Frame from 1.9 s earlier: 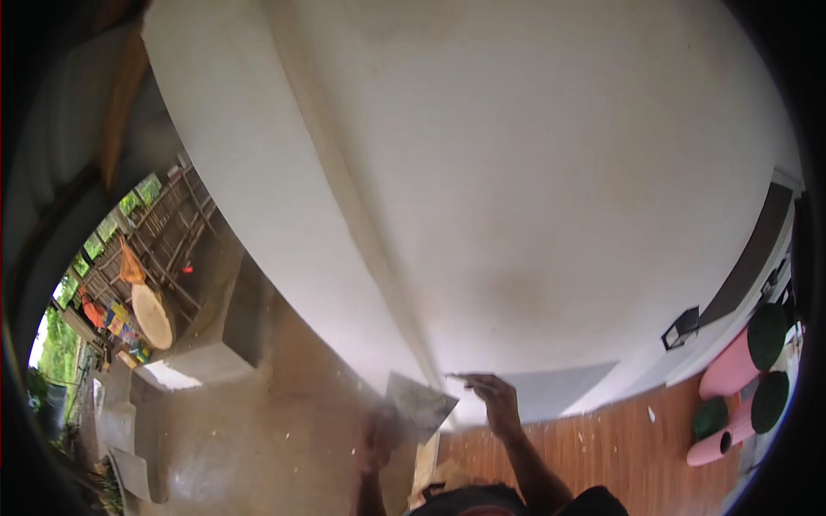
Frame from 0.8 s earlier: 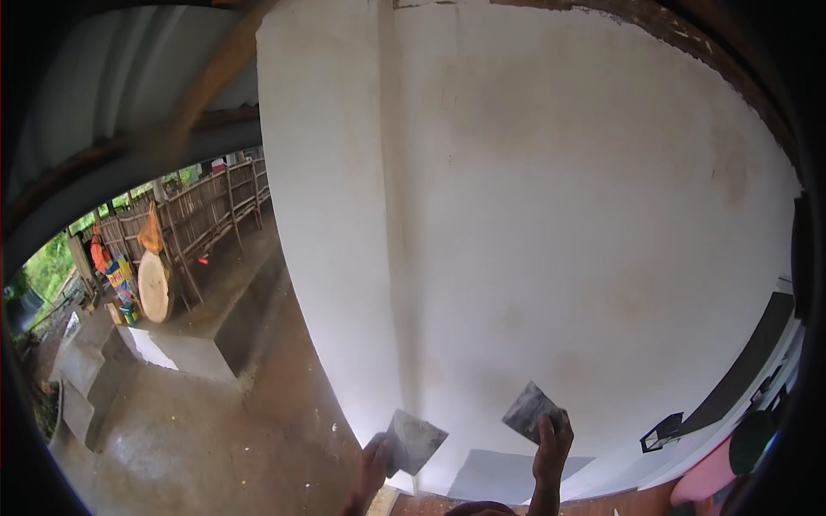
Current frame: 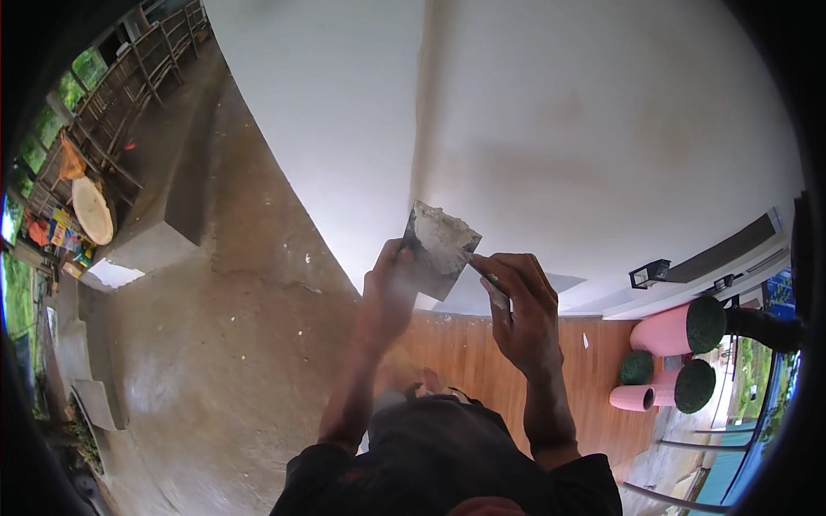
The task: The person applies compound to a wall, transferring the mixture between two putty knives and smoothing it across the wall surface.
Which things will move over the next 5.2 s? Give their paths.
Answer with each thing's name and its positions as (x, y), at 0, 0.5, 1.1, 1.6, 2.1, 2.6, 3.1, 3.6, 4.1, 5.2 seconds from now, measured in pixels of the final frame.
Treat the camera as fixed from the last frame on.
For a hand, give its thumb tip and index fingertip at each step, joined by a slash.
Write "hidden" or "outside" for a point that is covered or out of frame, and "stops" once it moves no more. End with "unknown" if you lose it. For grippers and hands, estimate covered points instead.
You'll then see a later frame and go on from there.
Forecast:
wide putty knife loaded with compound: (440, 248) (446, 259) (449, 238) (468, 234) (470, 235) (469, 238) (464, 240) (460, 244) (459, 243) (453, 241)
dark smeared putty knife: (483, 272) (457, 290) (745, 106) hidden hidden hidden hidden hidden hidden hidden
left hand: (407, 254)/(414, 249) (419, 266)/(426, 259) (412, 214)/(425, 232) (468, 203)/(464, 222) (467, 207)/(467, 219) (467, 209)/(466, 225) (464, 208)/(462, 226) (460, 211)/(461, 228) (459, 212)/(459, 228) (455, 211)/(453, 226)
right hand: (493, 287)/(479, 256) (477, 299)/(463, 280) (762, 147)/(751, 110) unknown

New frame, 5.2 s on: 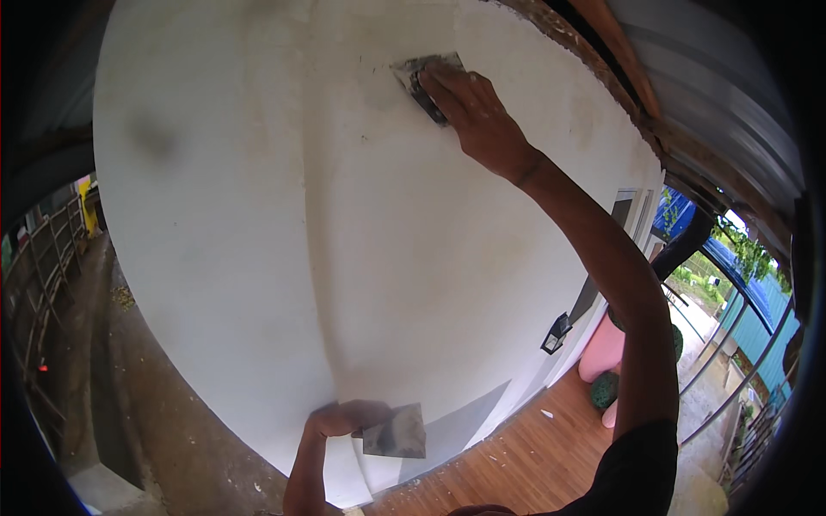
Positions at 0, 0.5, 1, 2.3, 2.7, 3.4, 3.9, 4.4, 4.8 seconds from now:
dark smeared putty knife: (427, 83) (410, 90) (453, 57) outside (452, 11) (498, 11) (496, 23) (518, 38) (523, 30)
right hand: (470, 96)/(438, 64) (457, 104)/(422, 77) (487, 85)/(460, 55) (486, 28)/outside (467, 44)/(448, 7) (523, 45)/(504, 15) (504, 49)/(497, 25) (538, 65)/(522, 36) (543, 56)/(537, 37)

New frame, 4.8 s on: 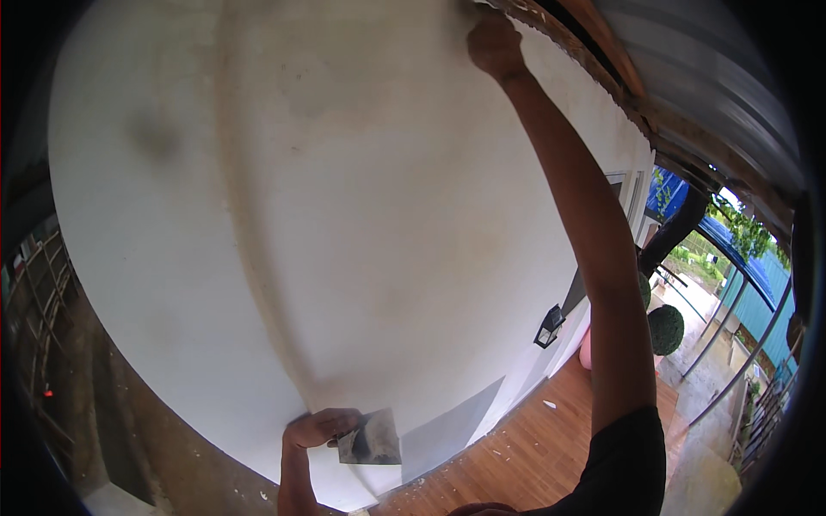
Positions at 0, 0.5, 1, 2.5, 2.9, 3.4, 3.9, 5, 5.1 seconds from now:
wide putty knife loaded with compound: (372, 439) (383, 438) (384, 439) (406, 486) (412, 480) (393, 483) (404, 457) (408, 467) (410, 467)
dark smeared putty knife: (480, 9) outside outside hidden (481, 457) (466, 407) (446, 443) stops
left hand: (364, 417)/(373, 428) (362, 416)/(371, 424) (369, 418)/(377, 428) (387, 490)/(400, 491) (392, 490)/(403, 487) (373, 509)/(374, 498) (382, 474)/(391, 468) (385, 478)/(398, 481) (386, 477)/(400, 481)
right hand: (505, 35)/(497, 15) (465, 20)/outside (419, 6)/outside (490, 451)/(481, 448) (475, 447)/(466, 444) (475, 406)/(466, 399) (461, 439)/(447, 436) (475, 432)/(456, 438) (475, 430)/(455, 435)

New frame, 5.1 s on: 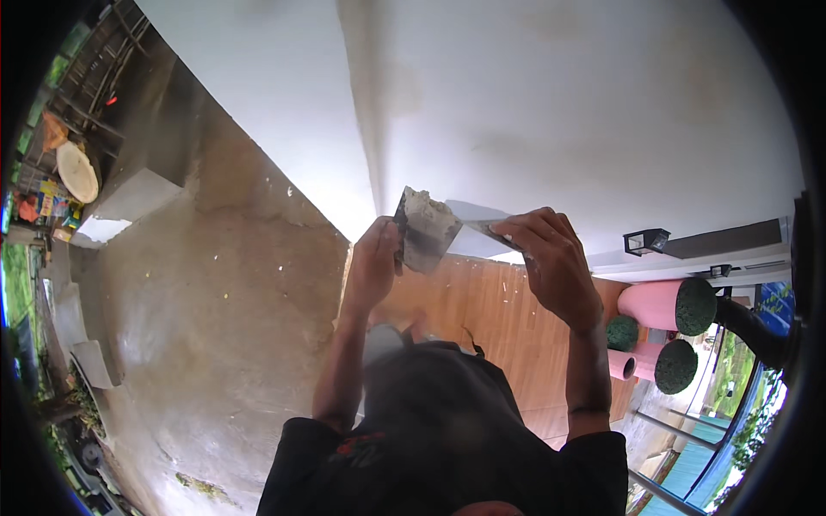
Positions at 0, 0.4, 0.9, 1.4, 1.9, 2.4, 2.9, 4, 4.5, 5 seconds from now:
wide putty knife loaded with compound: (426, 230) (430, 233) (415, 204) (430, 162) (423, 164) (428, 166) (420, 162) (421, 168) (428, 159) (429, 163)
dark smeared putty knife: (490, 232) (473, 245) (539, 202) hidden hidden hidden hidden hidden hidden hidden
left hand: (393, 223)/(404, 239) (397, 222)/(406, 241) (376, 194)/(386, 205) (417, 126)/(428, 141) (426, 119)/(432, 140) (427, 126)/(433, 146) (424, 123)/(436, 138) (418, 127)/(427, 147) (425, 120)/(435, 137) (427, 127)/(435, 139)
right hand: (524, 247)/(501, 233) (501, 253)/(478, 238) (562, 226)/(550, 212) unknown

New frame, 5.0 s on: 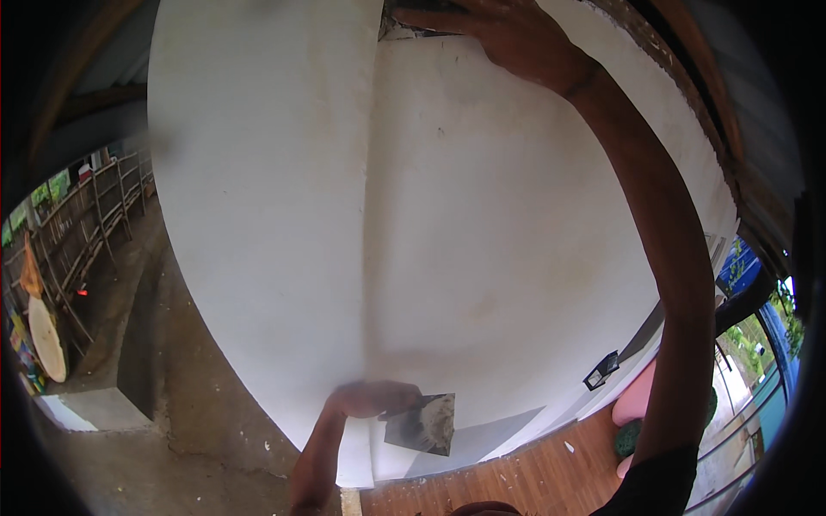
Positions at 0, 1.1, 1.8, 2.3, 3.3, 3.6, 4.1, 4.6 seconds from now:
dark smeared putty knife: (412, 19) (411, 49) (492, 65) (414, 50) (424, 13) (414, 19) (511, 29) (420, 48)
right hand: (465, 18)/(407, 19) (457, 63)/(408, 64) (531, 80)/(479, 73) (461, 60)/(404, 63) (483, 19)/(423, 13) (471, 23)/(407, 19) (553, 51)/(496, 42) (467, 59)/(412, 58)

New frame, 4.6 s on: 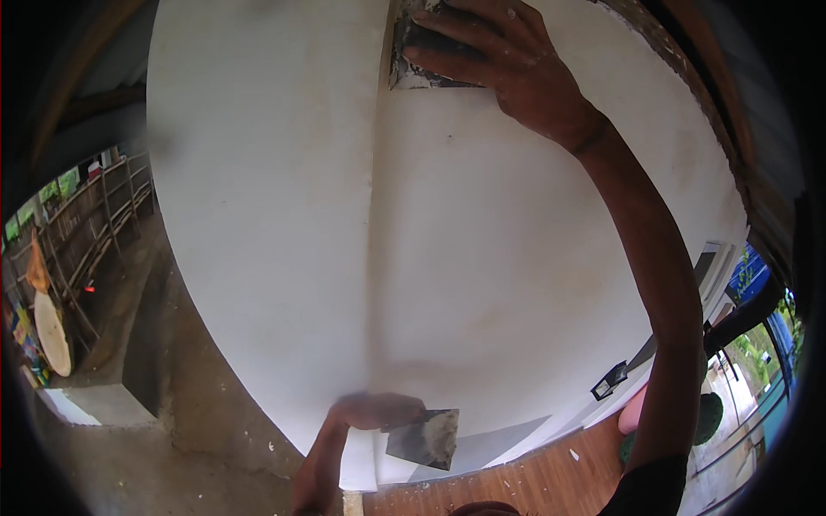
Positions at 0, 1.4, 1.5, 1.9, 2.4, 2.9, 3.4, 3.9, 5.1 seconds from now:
wide putty knife loaded with compound: (425, 437) (423, 436) (424, 438) (423, 437) (425, 437) (422, 434) (431, 457) (439, 489) (422, 500)
dark smeared putty knife: (427, 49) (544, 16) (544, 5) (449, 23) (441, 1) outside outside outside outside
left hand: (416, 414)/(420, 420) (414, 412)/(420, 419) (415, 412)/(420, 419) (418, 413)/(424, 419) (418, 412)/(426, 418) (415, 411)/(421, 418) (419, 439)/(426, 443) (420, 478)/(431, 483) (395, 510)/(405, 493)
right hand: (477, 61)/(418, 60) (588, 46)/(534, 16) (589, 40)/(542, 2) (488, 50)/(459, 17) (479, 24)/outside outside (523, 10)/outside (514, 4)/outside outside

